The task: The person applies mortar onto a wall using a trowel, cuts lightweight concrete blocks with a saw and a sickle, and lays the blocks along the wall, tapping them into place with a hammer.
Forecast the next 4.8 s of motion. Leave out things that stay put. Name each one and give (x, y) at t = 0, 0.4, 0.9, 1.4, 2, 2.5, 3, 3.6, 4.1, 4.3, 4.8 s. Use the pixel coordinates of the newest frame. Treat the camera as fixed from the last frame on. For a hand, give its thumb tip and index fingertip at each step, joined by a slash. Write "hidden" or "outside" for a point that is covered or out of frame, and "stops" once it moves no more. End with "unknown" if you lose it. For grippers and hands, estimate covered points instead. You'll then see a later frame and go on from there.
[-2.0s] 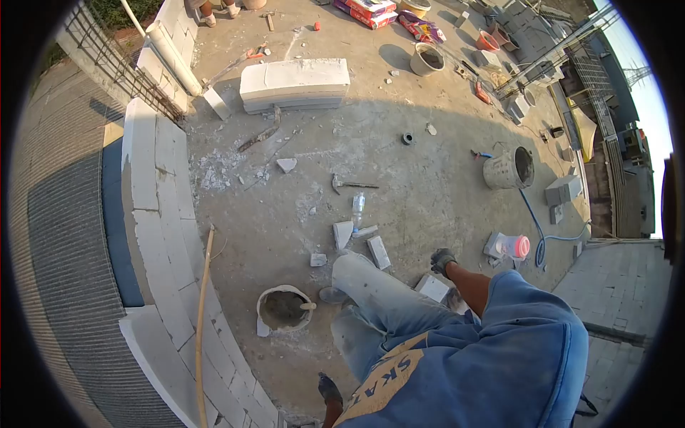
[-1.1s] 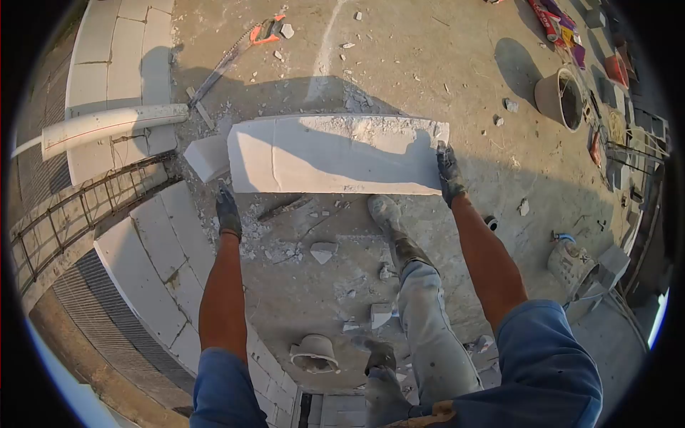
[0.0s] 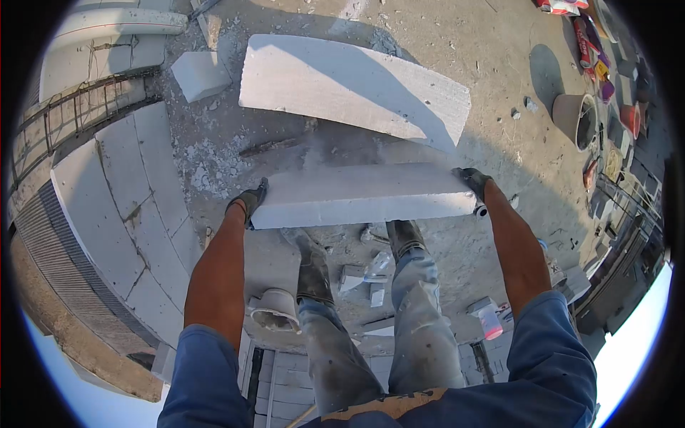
long white lightweight concrete block: (364, 196) (367, 204) (337, 211) (240, 385) outside (113, 391) (123, 353) (132, 356) (129, 341) (127, 348) (106, 365)
left hand: (265, 179)/(264, 201) (292, 205)/(292, 225) (298, 205)/(298, 224) (272, 283)/(287, 282) (184, 419)/(193, 408) (180, 401)/(169, 380) (163, 345)/(158, 329) (162, 354)/(157, 338) (159, 323)/(161, 323) (158, 331)/(160, 336) (166, 379)/(180, 373)
right hand: (454, 170)/(455, 178) (454, 164)/(455, 173) (416, 210)/(411, 175) (414, 276)/(395, 249) outside (113, 427)/(106, 421) (104, 361)/(96, 354) (113, 355)/(105, 352) (112, 355)/(105, 350) (110, 362)/(102, 357) (96, 390)/(90, 384)

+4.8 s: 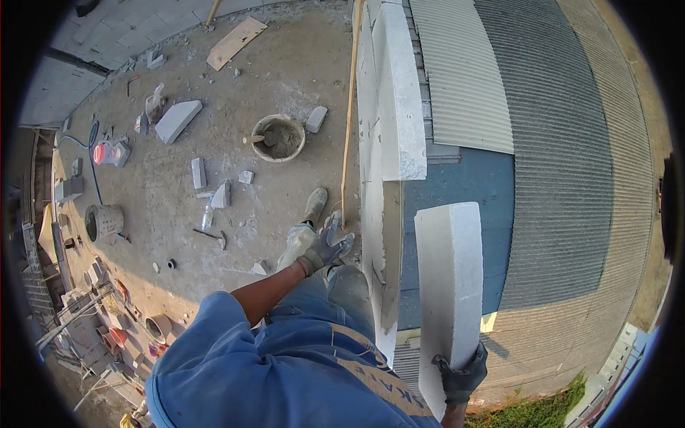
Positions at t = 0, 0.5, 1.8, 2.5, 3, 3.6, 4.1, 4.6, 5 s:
long white lightweight concrete block: (451, 294) (349, 318) (242, 203) stops
mortar trowel with wooden handle: (261, 139) (261, 139) (261, 139) (286, 139) (275, 150) (262, 182) (354, 210) (368, 181) (363, 169)
left hand: (350, 238)/(337, 215) (303, 320)/(352, 290) (234, 200)/(234, 189) (238, 181)/(239, 175) (259, 147)/(261, 144) (204, 188)/(210, 190) (177, 182)/(182, 180) (177, 209)/(182, 202) (175, 206)/(179, 201)
right hand: (435, 358)/(475, 342) (337, 380)/(380, 347) (254, 144)/(261, 146) (282, 145)/(287, 145) (273, 152)/(276, 156) (254, 192)/(258, 189) (330, 205)/(338, 210) (343, 174)/(353, 186) (338, 161)/(348, 173)

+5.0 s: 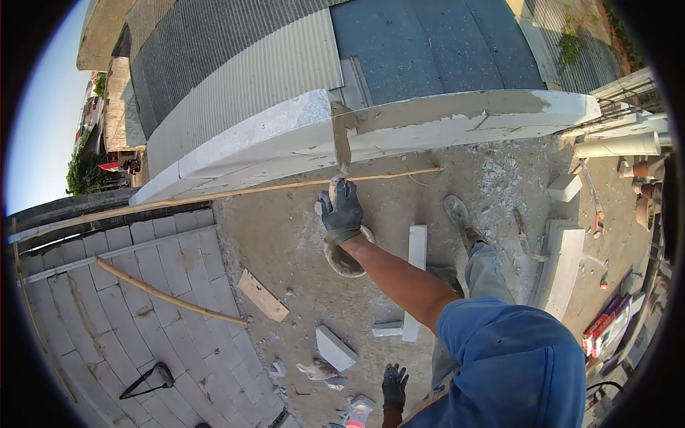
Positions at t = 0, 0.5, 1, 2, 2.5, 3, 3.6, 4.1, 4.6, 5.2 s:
long white lightweight concrete block: (415, 278) (415, 278) (415, 278) (415, 278) (415, 278) (417, 283) (384, 299) outside (460, 88) (444, 93)
mortar trowel with wooden handle: (342, 163) (369, 168) (378, 184) (361, 240) (357, 261) stops
left hand: (392, 371)/(391, 364) (396, 367)/(390, 357) (393, 357)/(389, 349) (394, 353)/(393, 345) (419, 352)/(419, 347) (462, 356)/(465, 353) (393, 351)/(396, 340) (396, 195)/(403, 173) (425, 132)/(407, 122) (403, 121)/(393, 126)
right hand: (326, 196)/(338, 182) (380, 186)/(371, 181) (404, 192)/(390, 201) (378, 245)/(373, 252) (370, 278)/(372, 273) (406, 285)/(401, 284) (480, 411)/(458, 365) outside (523, 75)/(498, 35) (492, 97)/(471, 57)

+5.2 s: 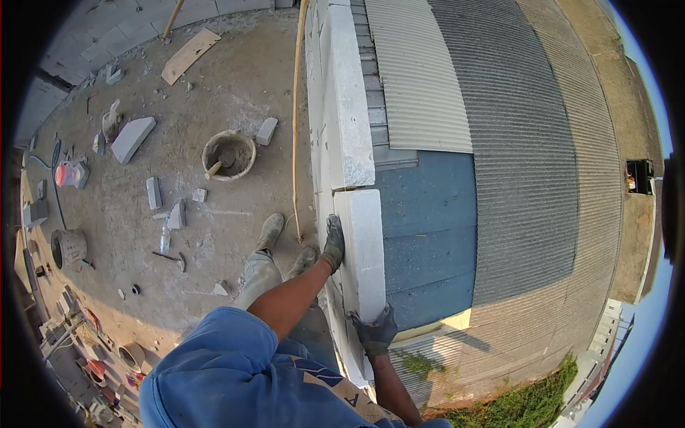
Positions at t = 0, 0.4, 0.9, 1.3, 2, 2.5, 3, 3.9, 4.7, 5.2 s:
long white lightweight concrete block: (362, 267) (357, 264) (360, 264) (357, 256) (367, 314) (364, 302) (362, 298) (357, 293) (359, 299) (354, 260)
left hand: (342, 229)/(339, 218) (331, 219)/(342, 217) (332, 217)/(339, 217) (334, 216)/(351, 215) (368, 210)/(363, 210) (367, 204)/(364, 209) (365, 205)/(363, 209) (362, 206)/(363, 206) (359, 205)/(362, 201) (358, 201)/(358, 199)
right hand: (353, 314)/(384, 304) (348, 311)/(381, 299) (351, 310)/(383, 296) (351, 310)/(385, 297) (386, 373)/(389, 375) (382, 365)/(374, 373) (382, 366)/(376, 373) (380, 364)/(375, 371) (380, 367)/(378, 371) (444, 315)/(468, 308)

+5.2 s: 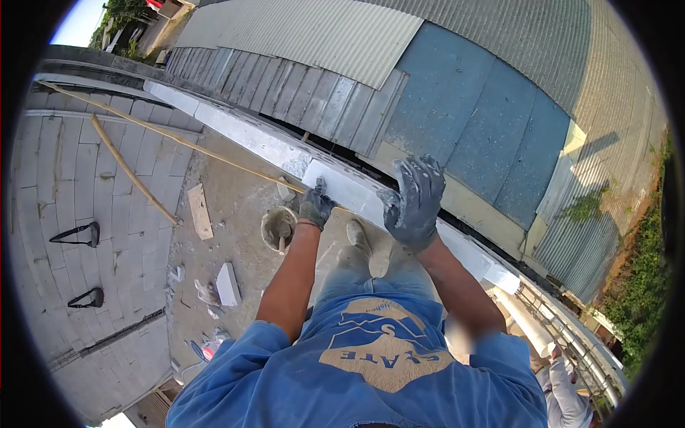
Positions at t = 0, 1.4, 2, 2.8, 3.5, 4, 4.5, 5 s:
long white lightweight concrete block: (375, 205) (387, 219) (387, 219) (387, 219) (391, 216) (385, 212) (366, 202) (403, 216)
claw hammer with dark handle: (327, 321) (327, 321) (324, 320) (350, 337) (382, 154) (361, 163) (344, 180) (434, 265)
left hand: (319, 176)/(324, 173) (296, 300)/(298, 285) (313, 286)/(319, 271) (303, 256)/(311, 258) (323, 185)/(337, 179) (333, 186)/(341, 180) (318, 181)/(325, 167) (322, 173)/(334, 166)
right hand: (387, 194)/(399, 166) (329, 336)/(329, 337) (327, 319)/(331, 322) (337, 341)/(344, 344) (375, 146)/(378, 156) (353, 158)/(359, 167) (335, 188)/(337, 172) (428, 281)/(430, 276)

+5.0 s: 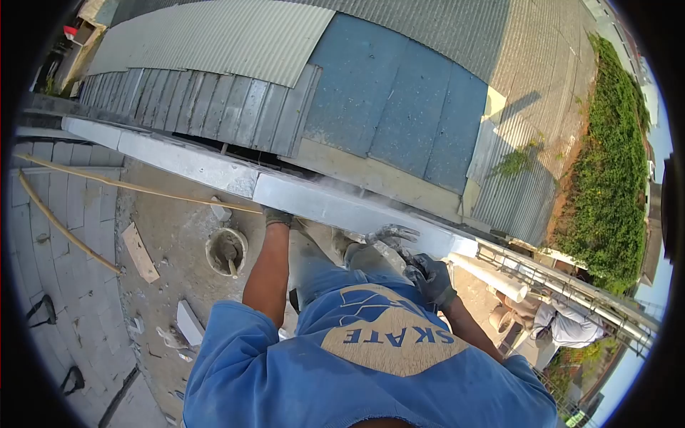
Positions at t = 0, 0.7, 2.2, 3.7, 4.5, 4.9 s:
long white lightweight concrete block: (359, 212) (369, 218) (420, 237) (407, 226) (381, 221) (356, 211)
claw hammer with dark handle: (405, 251) (453, 275) (454, 283) (455, 267) (440, 256) (425, 249)
left hand: (265, 186)/(276, 176) (269, 180)/(282, 175) (378, 208)/(370, 200) (382, 208)/(367, 206) (379, 208)/(367, 206) (348, 190)/(336, 187)
right hand: (412, 269)/(412, 264) (463, 270)/(450, 274) (467, 281)/(457, 282) (460, 285)/(463, 285) (448, 276)/(452, 268) (432, 266)/(432, 265)

